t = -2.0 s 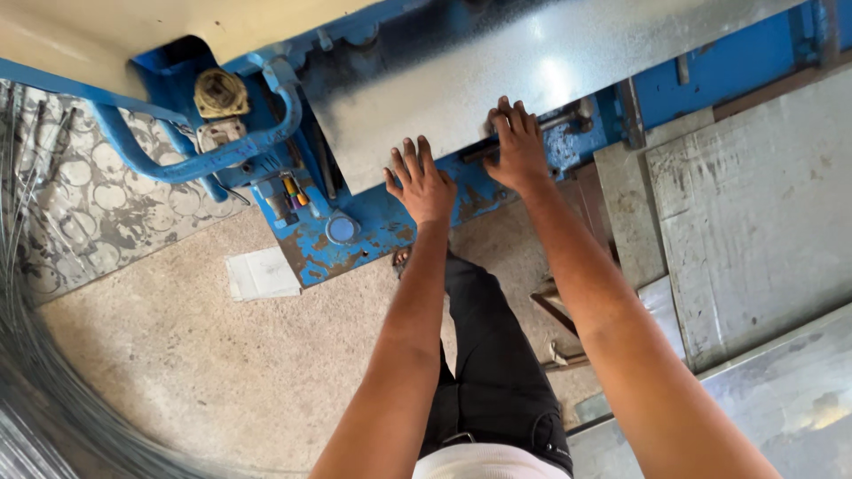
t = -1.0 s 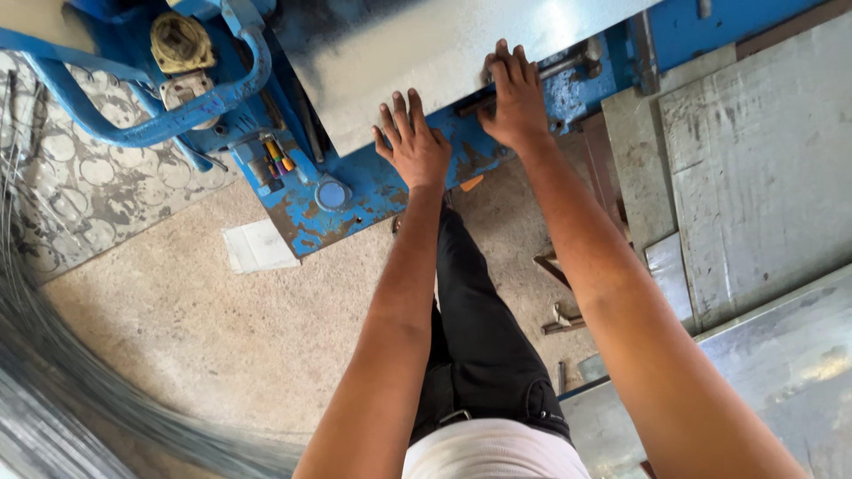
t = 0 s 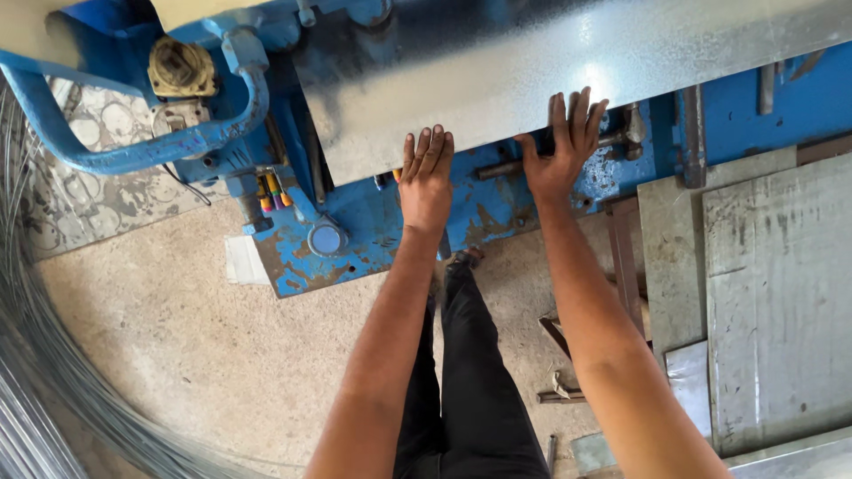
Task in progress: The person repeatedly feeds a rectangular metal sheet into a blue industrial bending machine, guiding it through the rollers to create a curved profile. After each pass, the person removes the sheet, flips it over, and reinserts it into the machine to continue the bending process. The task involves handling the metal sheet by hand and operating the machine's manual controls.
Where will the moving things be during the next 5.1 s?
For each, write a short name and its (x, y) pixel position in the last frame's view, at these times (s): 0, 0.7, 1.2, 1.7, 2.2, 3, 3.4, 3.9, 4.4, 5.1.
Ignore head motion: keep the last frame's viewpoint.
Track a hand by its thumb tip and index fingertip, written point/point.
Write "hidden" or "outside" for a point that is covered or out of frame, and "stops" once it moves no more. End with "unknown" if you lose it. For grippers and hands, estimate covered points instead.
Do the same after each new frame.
narrow galvanized metal sheet: (566, 56) (561, 58) (556, 56) (569, 35) (561, 39) (585, 31) (604, 29) (617, 38) (711, 127) outside
left hand: (434, 162)/(446, 135) (432, 153)/(447, 127) (433, 153)/(446, 127) (436, 153)/(438, 125) (434, 149)/(437, 120) (439, 151)/(438, 121) (445, 164)/(438, 129) (345, 176)/(330, 181) (372, 263)/(356, 269) outside
right hand: (514, 130)/(556, 95) (514, 125)/(555, 92) (513, 124)/(551, 90) (504, 119)/(539, 79) (503, 115)/(536, 77) (501, 117)/(536, 74) (507, 136)/(534, 86) (507, 158)/(533, 103) (566, 288)/(571, 262) outside

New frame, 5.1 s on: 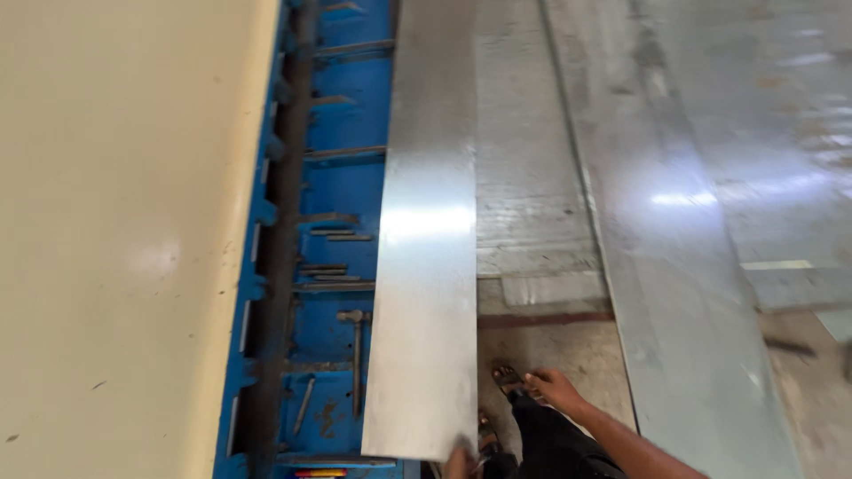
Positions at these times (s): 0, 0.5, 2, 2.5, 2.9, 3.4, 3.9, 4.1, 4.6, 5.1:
narrow galvanized metal sheet: (429, 213) (505, 155) hidden hidden hidden hidden hidden hidden hidden hidden
wide galvanized metal sheet: (659, 200) (659, 200) (727, 313) (733, 320) (709, 345) (632, 356) (545, 335) (509, 329) (470, 312) (455, 311)
left hand: (462, 362)/(467, 372) (535, 333)/(531, 330) outside/(654, 477) outside/(639, 466) (661, 469)/(645, 474) (554, 478)/outside outside (400, 463)/(400, 470) outside outside/(475, 465)
right hand: (523, 367)/(521, 374) (604, 459)/(596, 455) outside/(778, 469) outside (767, 473)/(773, 469) outside outside outside (539, 468)/(534, 461) (538, 423)/(531, 420)

